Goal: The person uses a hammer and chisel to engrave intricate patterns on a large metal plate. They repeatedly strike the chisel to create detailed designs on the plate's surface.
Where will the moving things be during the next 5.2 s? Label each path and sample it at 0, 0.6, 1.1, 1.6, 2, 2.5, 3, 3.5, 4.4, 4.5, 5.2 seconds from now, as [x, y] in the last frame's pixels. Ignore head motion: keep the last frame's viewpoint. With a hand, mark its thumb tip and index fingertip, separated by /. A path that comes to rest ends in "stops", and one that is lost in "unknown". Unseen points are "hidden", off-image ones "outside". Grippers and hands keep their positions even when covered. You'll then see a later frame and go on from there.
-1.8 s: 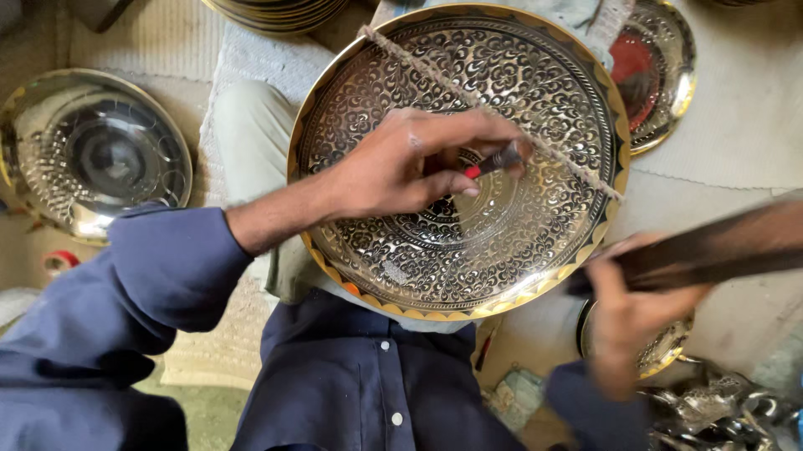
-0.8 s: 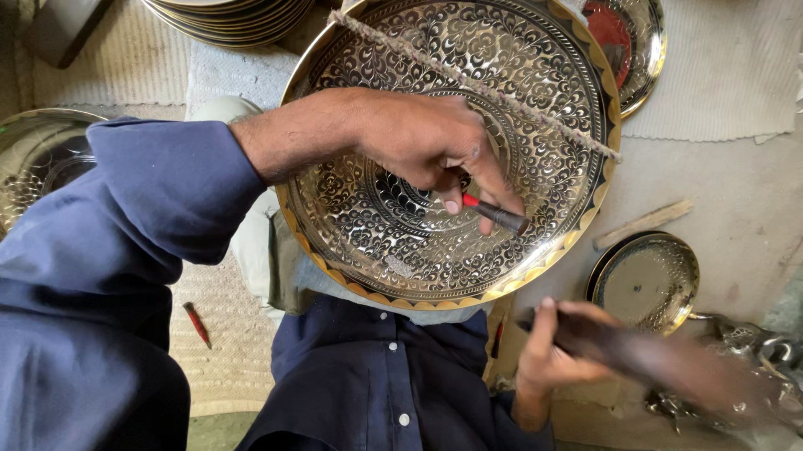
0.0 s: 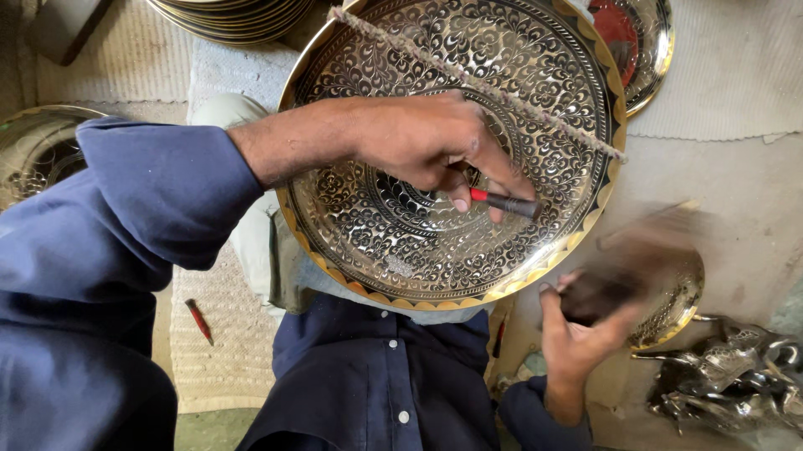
metal chisel with red band: [499, 202] [499, 203] [498, 205] [500, 208] [497, 213] [501, 154] [493, 187] stops
dark wooden mallet stick: [624, 269] [619, 244] [628, 252] [603, 250] [601, 259] [632, 292] [683, 311] [685, 249] [670, 188] [595, 187] [678, 189]
left hand: [471, 206]/[544, 200] [469, 210]/[539, 200] [469, 212]/[539, 203] [470, 206]/[534, 208] [465, 214]/[536, 209] [496, 173]/[549, 125] [461, 199]/[527, 169] [474, 201]/[527, 160] stops
right hand: [556, 288]/[644, 277] [567, 279]/[650, 255] [564, 279]/[671, 243] [569, 283]/[638, 259] [568, 277]/[644, 259] [535, 272]/[604, 264] [617, 282]/[743, 305] [582, 250]/[670, 227] [574, 232]/[648, 188] [580, 234]/[635, 188] [577, 233]/[627, 195]

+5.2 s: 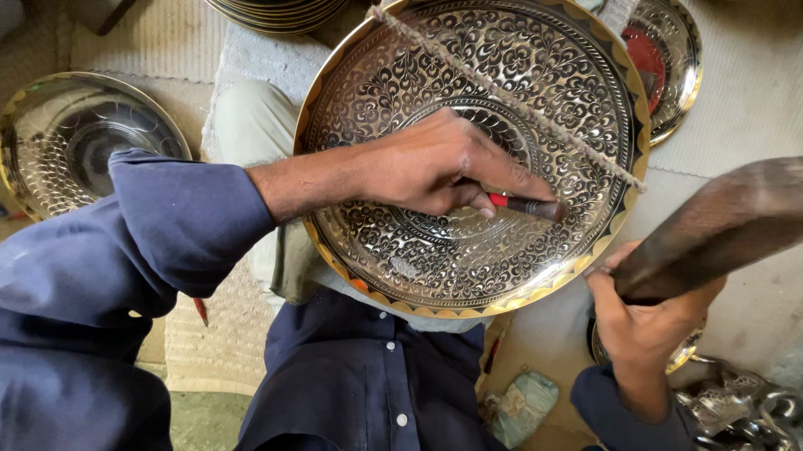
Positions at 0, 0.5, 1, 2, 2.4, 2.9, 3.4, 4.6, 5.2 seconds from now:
metal chisel with red band: [518, 204] [507, 150] [494, 157] [483, 148] [474, 158] [488, 148] [488, 151] [488, 153] [470, 122]
dark wooden mallet stick: [709, 232] [695, 265] [681, 224] [744, 209] [563, 139] [645, 112] [660, 135] [682, 108] [712, 256]
left hand: [492, 215]/[552, 187] [495, 177]/[540, 133] [478, 173]/[511, 126] [478, 169]/[496, 119] [478, 171]/[495, 116] [478, 170]/[491, 123] [480, 172]/[496, 122] [478, 174]/[492, 127] [475, 151]/[490, 96]
right hand: [596, 262]/[654, 231] [584, 274]/[681, 256] [580, 257]/[655, 239] [641, 223]/[724, 160] [627, 190]/[663, 129] [623, 194]/[668, 114] [620, 222]/[668, 176] [625, 199]/[661, 119] [605, 255]/[716, 237]

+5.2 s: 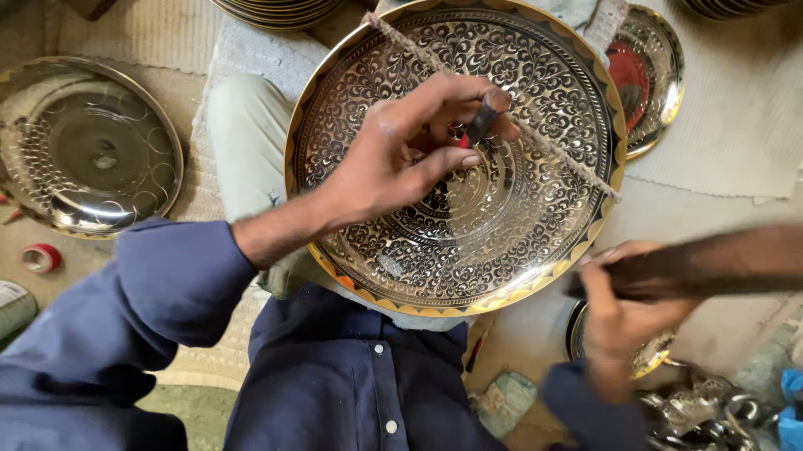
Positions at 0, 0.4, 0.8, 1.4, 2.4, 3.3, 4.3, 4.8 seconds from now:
metal chisel with red band: [477, 128] [512, 185] [518, 214] [519, 215] [518, 219] [522, 216] [536, 211] [536, 217]
dark wooden mallet stick: [703, 268] [624, 284] [680, 347] [637, 284] [649, 270] [601, 256] [693, 364] [604, 256]
left hand: [480, 157]/[500, 103] [502, 206]/[561, 170] [491, 227]/[564, 204] [489, 229]/[560, 206] [490, 234]/[563, 214] [495, 228]/[561, 208] [509, 224]/[579, 197] [500, 229]/[569, 206]
right hand: [598, 263]/[707, 250] [537, 295]/[600, 291] [589, 321]/[703, 371] [575, 307]/[653, 286] [595, 293]/[658, 268] [614, 298]/[644, 276] [617, 320]/[750, 370] [595, 306]/[650, 277]

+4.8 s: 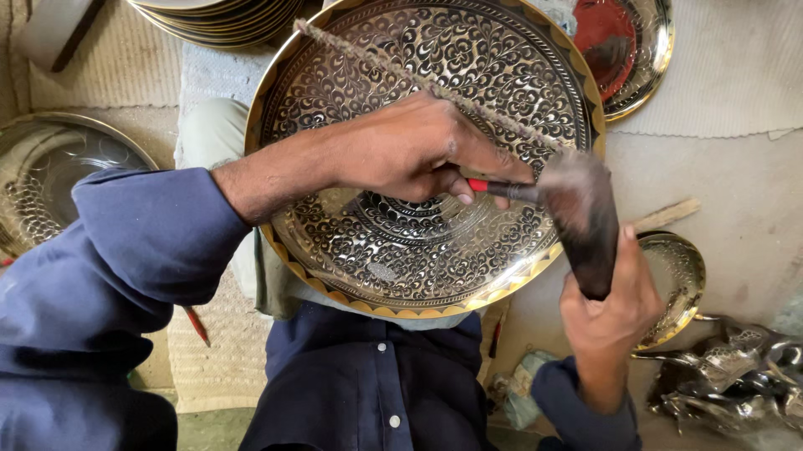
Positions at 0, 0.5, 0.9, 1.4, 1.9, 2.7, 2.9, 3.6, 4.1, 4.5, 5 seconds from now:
metal chisel with red band: [499, 189] [506, 185] [507, 184] [506, 183] [503, 185] [452, 135] [421, 122] [424, 150] [433, 145] [434, 144] [426, 153]
dark wooden mallet stick: [585, 219] [650, 226] [650, 223] [657, 225] [624, 221] [677, 194] [647, 164] [542, 122] [601, 76] [599, 74] [520, 127]
left hand: [468, 207]/[529, 173] [481, 207]/[543, 163] [478, 200]/[545, 161] [477, 198]/[544, 162] [474, 202]/[537, 168] [451, 147]/[474, 111] [432, 144]/[427, 92] [431, 162]/[436, 115] [432, 165]/[435, 121] [426, 163]/[436, 114] [431, 161]/[442, 118]
right hand: [586, 271]/[629, 233] [582, 267]/[663, 239] [585, 257]/[659, 216] [582, 255]/[689, 216] [582, 255]/[663, 211] [587, 235]/[691, 199] [588, 215]/[674, 166] [622, 156]/[634, 111] [599, 160]/[604, 88] [589, 161]/[589, 79] [594, 157]/[575, 83]

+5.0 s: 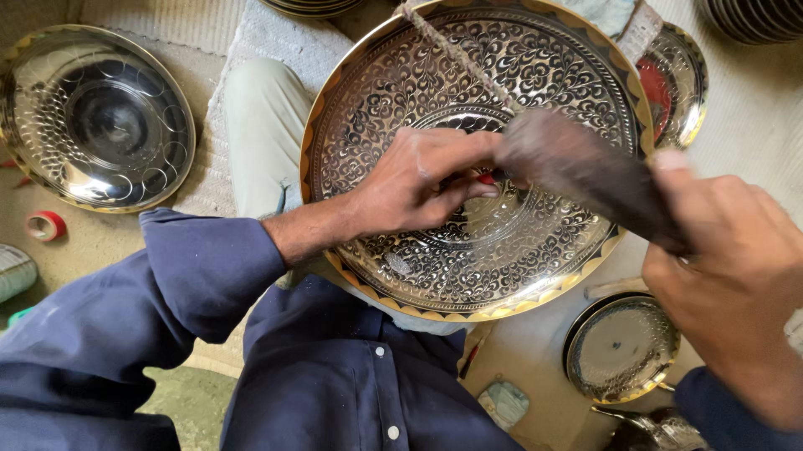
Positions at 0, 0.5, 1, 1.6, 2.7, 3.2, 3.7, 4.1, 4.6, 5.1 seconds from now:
metal chisel with red band: [491, 178] [501, 173] [489, 172] [497, 169] [496, 145] [499, 144] [503, 142] [505, 143] [506, 147] [520, 184]
dark wooden mallet stick: [596, 175] [731, 140] [601, 172] [662, 149] [675, 119] [650, 112] [631, 117] [661, 109] [636, 123] [713, 193]
left hand: [491, 186]/[521, 148] [485, 189]/[517, 150] [483, 178]/[516, 139] [485, 188]/[511, 146] [499, 169]/[514, 113] [495, 170]/[517, 118] [496, 164]/[519, 115] [495, 164]/[523, 119] [495, 168]/[527, 121] [504, 197]/[548, 162]
right hand: [661, 224]/[680, 151] [666, 223]/[714, 156] [667, 221]/[682, 157] [664, 220]/[683, 174] [682, 201]/[709, 155] [674, 194]/[705, 94] [678, 193]/[748, 99] [658, 197]/[708, 107] [670, 197]/[691, 99] [667, 251]/[769, 217]

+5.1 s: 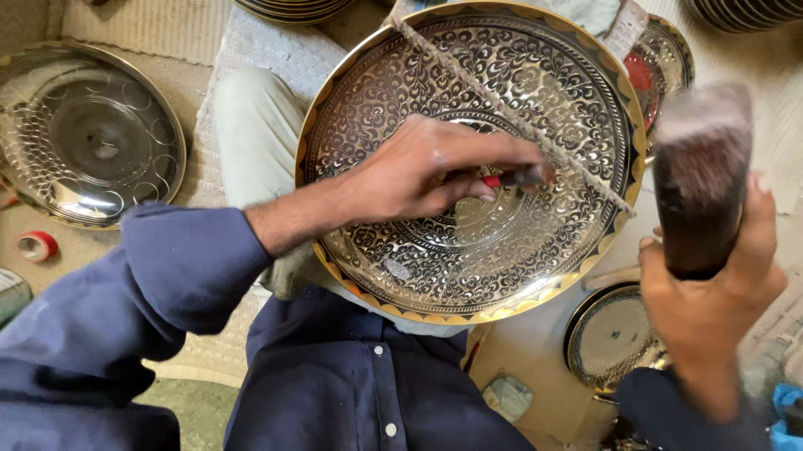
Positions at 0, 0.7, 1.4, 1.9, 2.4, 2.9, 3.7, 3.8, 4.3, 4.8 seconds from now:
metal chisel with red band: [512, 178] [515, 206] hidden hidden hidden hidden [569, 237] [566, 245] stops
dark wooden mallet stick: [700, 179] [608, 234] [628, 354] [607, 356] [613, 359] [606, 366] [605, 365] [608, 365] [640, 361] [635, 324]
left hand: [498, 191]/[539, 155] [496, 215]/[564, 192] [315, 396]/[348, 378] [336, 366]/[363, 348] [365, 338]/[389, 320] [359, 356]/[388, 340] [533, 237]/[620, 243] [531, 238]/[619, 254] [528, 241]/[613, 254] [528, 247]/[613, 260]
right hand: [659, 238]/[754, 200] [619, 281]/[664, 252] [534, 297]/[617, 309] [528, 305]/[607, 311] [528, 306]/[607, 313] [526, 308]/[603, 319] [521, 335]/[582, 334] [527, 335]/[591, 340] [569, 337]/[674, 389] [572, 327]/[669, 344]

